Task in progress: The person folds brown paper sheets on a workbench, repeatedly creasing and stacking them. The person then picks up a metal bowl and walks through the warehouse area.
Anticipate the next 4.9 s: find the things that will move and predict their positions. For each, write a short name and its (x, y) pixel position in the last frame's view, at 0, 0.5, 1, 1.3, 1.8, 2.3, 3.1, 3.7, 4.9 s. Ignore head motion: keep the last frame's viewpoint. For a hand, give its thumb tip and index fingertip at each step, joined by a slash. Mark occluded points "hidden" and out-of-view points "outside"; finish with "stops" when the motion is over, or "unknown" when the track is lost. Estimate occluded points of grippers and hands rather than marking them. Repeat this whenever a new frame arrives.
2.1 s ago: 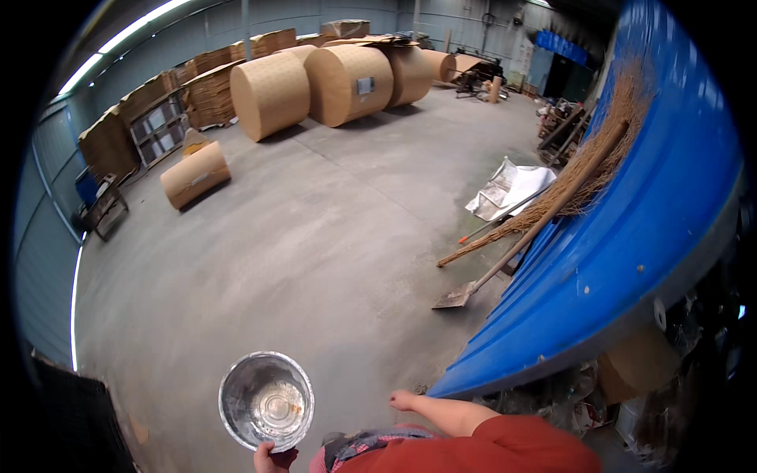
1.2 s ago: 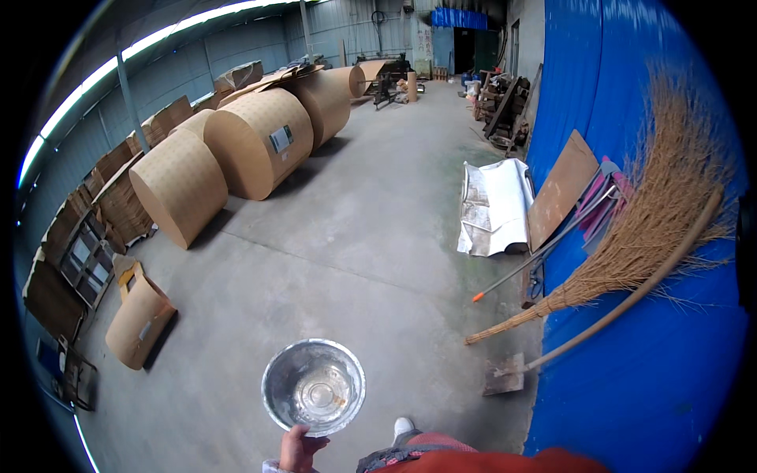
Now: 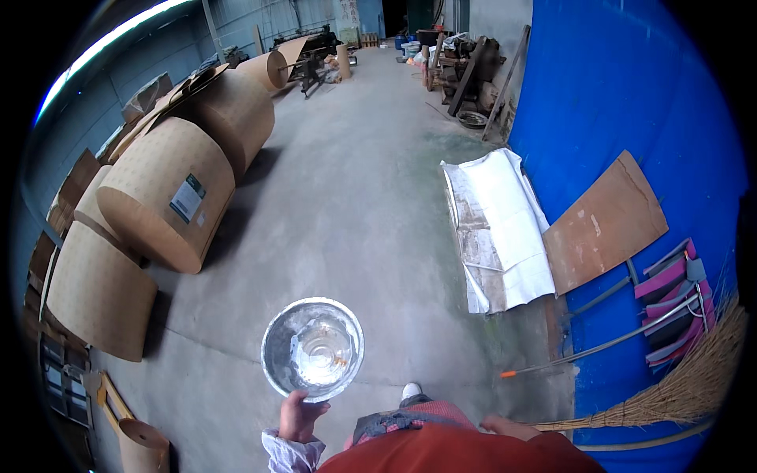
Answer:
shiny metal bowl: (312, 350) (332, 237) (342, 145) (353, 123) (355, 106) (363, 78) (363, 64) (374, 51) (383, 40)
left hand: (303, 391)/(318, 389) (319, 264)/(332, 270) (331, 157)/(338, 164) (342, 133)/(350, 138) (347, 111)/(353, 115) (357, 81)/(361, 85) (358, 65)/(361, 68) (370, 51)/(373, 54) (380, 39)/(382, 42)
right hand: (479, 426)/(481, 424) (441, 304)/(443, 306) (451, 264)/(454, 269) (448, 216)/(451, 218) (422, 163)/(426, 166) (423, 140)/(424, 144) (405, 100)/(407, 103) (414, 85)/(416, 87) (414, 66)/(415, 68)

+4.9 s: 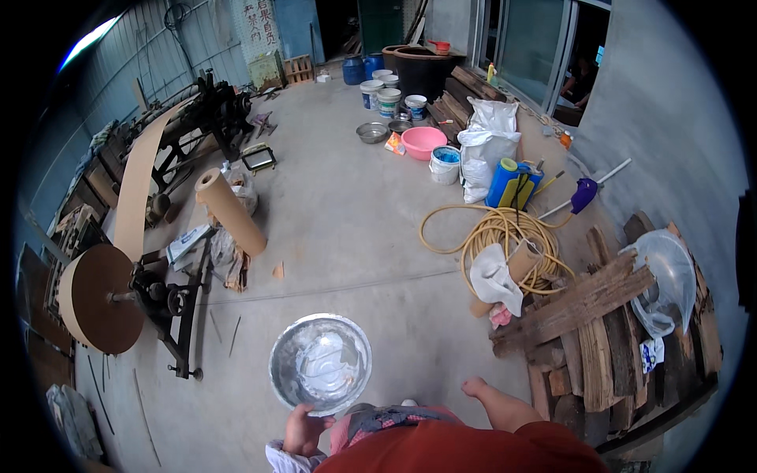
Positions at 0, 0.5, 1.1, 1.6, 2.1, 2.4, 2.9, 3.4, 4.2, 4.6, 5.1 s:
shiny metal bowl: (321, 364) (292, 243) (290, 153) (282, 134) (284, 102) (292, 90) (296, 84) (308, 67) (318, 58) (325, 52) (328, 49)
left hand: (310, 404)/(324, 403) (279, 266)/(291, 272) (278, 164)/(287, 170) (273, 139)/(280, 145) (278, 106)/(281, 110) (286, 94)/(291, 97) (289, 85)/(293, 89) (302, 68)/(304, 71) (313, 59)/(315, 62) (320, 52)/(322, 54) (324, 48)/(326, 50)
right hand: (462, 390)/(465, 390) (425, 325)/(428, 327) (399, 238)/(401, 243) (353, 176)/(356, 179) (350, 154)/(353, 158) (357, 136)/(360, 138) (342, 115)/(344, 118) (349, 108)/(349, 111) (352, 85)/(353, 87) (356, 87)/(357, 89) (356, 68)/(356, 70)

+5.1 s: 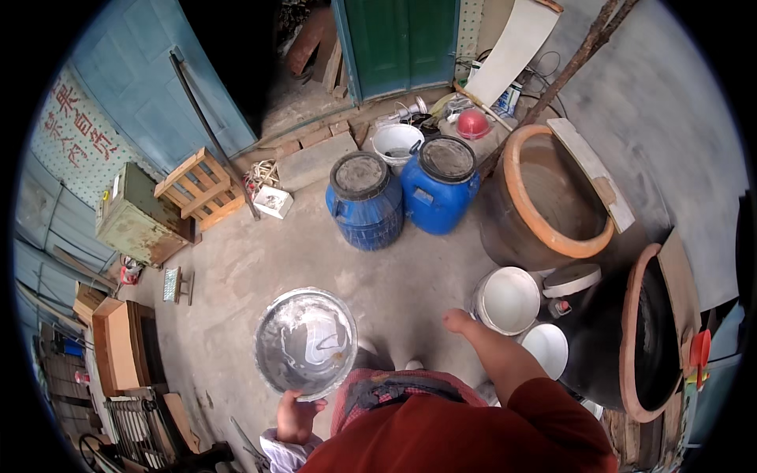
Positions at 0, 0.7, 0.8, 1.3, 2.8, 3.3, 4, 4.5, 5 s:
shiny metal bowl: (306, 343) (270, 206) (270, 211) (279, 209) (288, 194) (287, 194) (306, 171) (316, 160) (308, 160)
dusty black barrel lid: (360, 175) (360, 175) (364, 175) (359, 168) (356, 108) (359, 154) (366, 154) (366, 154) hidden
dusty black barrel lid: (447, 158) (447, 158) (447, 158) (447, 158) (447, 158) (447, 158) (456, 170) (455, 123) (372, 138)
left hand: (297, 388)/(312, 382) (256, 226)/(265, 226) (256, 228)/(265, 230) (269, 223)/(275, 226) (281, 204)/(286, 209) (281, 205)/(285, 210) (295, 178)/(299, 185) (306, 166)/(310, 173) (300, 168)/(302, 175)
right hand: (444, 324)/(445, 326) (381, 219)/(390, 221) (382, 213)/(392, 217) (385, 204)/(391, 208) (399, 134)/(397, 133) (393, 188)/(392, 187) (458, 199)/(454, 202) (470, 126)/(470, 128) (371, 167)/(372, 166)

